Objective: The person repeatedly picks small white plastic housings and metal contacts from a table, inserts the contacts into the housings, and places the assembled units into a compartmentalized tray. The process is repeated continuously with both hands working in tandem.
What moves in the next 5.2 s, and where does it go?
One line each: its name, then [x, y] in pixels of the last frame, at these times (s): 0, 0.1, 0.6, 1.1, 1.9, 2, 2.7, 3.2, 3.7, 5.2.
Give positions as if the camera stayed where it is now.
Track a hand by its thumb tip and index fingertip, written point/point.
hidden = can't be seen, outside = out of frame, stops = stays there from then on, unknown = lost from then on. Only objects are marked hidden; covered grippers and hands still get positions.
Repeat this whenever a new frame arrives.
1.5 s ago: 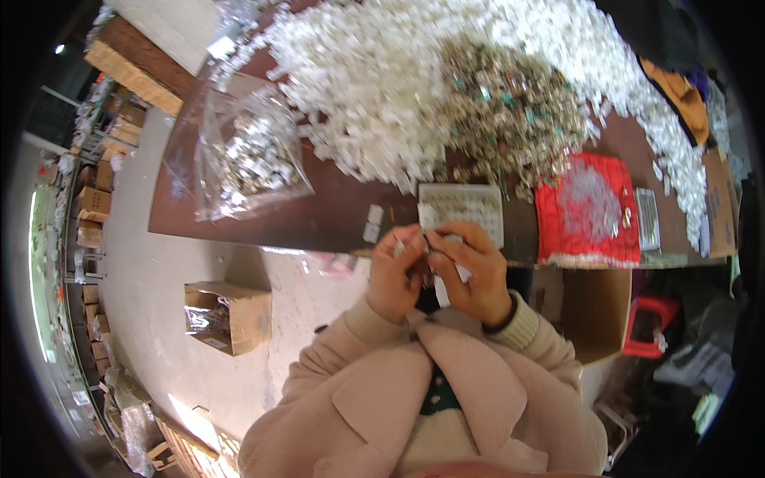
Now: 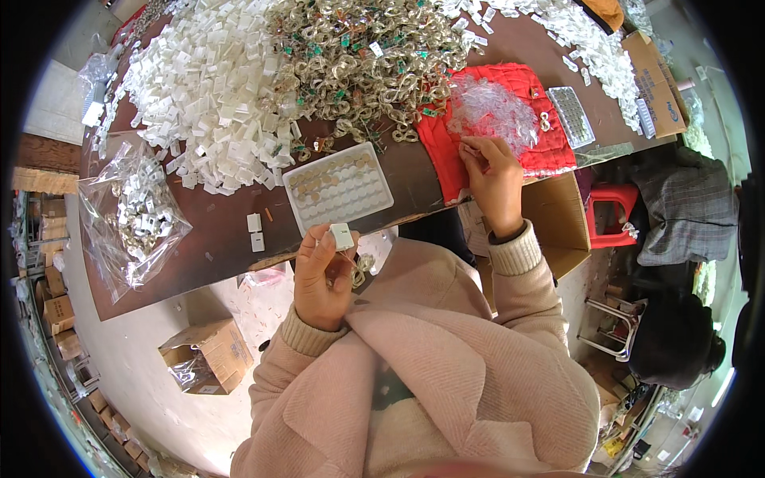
white battery housing with LED wire string: [347, 243] [348, 241] [348, 242] [355, 242] [323, 253] [319, 257] [311, 252] [278, 281] [259, 285] [124, 213]
open white hinged plastic housing: [256, 232] [256, 232] [256, 232] [256, 232] [256, 232] [256, 232] [256, 232] [256, 232] [273, 219] hidden
small clear plastic tab: hidden hidden hidden [412, 194] [318, 243] hidden hidden hidden hidden hidden
left hand: [323, 235]/[326, 225] [323, 234]/[328, 223] [326, 237]/[332, 225] [332, 238]/[341, 226] [301, 249]/[303, 239] [306, 250]/[306, 242] [313, 246]/[310, 235] [261, 280]/[264, 263] [252, 274]/[254, 266] [136, 202]/[120, 206]
right hand: [464, 152]/[464, 139] [466, 150]/[466, 138] [464, 144]/[466, 139] [422, 174]/[414, 168] [343, 240]/[317, 240] [345, 235]/[319, 237] [345, 229]/[342, 229] [288, 255]/[281, 249] [283, 211]/[265, 198] [293, 148]/[286, 138]

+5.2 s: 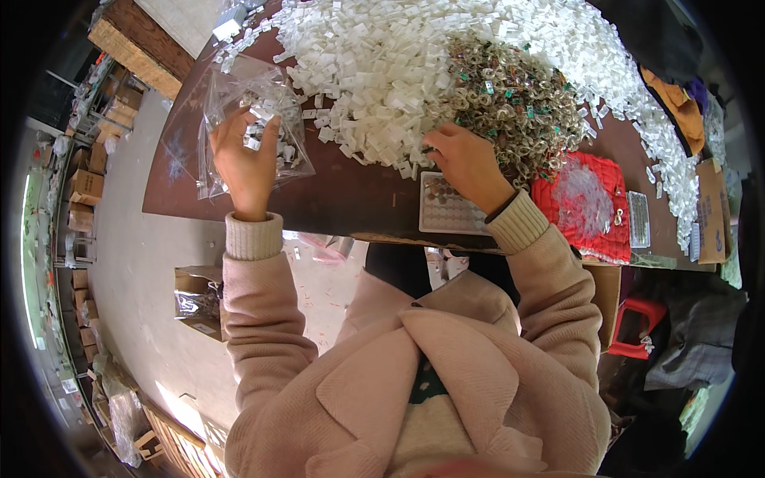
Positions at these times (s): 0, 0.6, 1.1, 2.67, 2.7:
open white hinged plastic housing: hidden [414, 186] [379, 187] [336, 211] [335, 212]
coiled LED wire with green circuit board: hidden [470, 126] [400, 153] [377, 200] [377, 201]
left hand: [273, 122]/[255, 116] [420, 199]/[421, 185] [381, 193]/[386, 169] [339, 223]/[348, 200] [338, 224]/[347, 201]
right hand: [434, 154]/[432, 144] [472, 129]/[473, 116] [418, 144]/[421, 132] [390, 198]/[386, 188] [391, 199]/[386, 189]

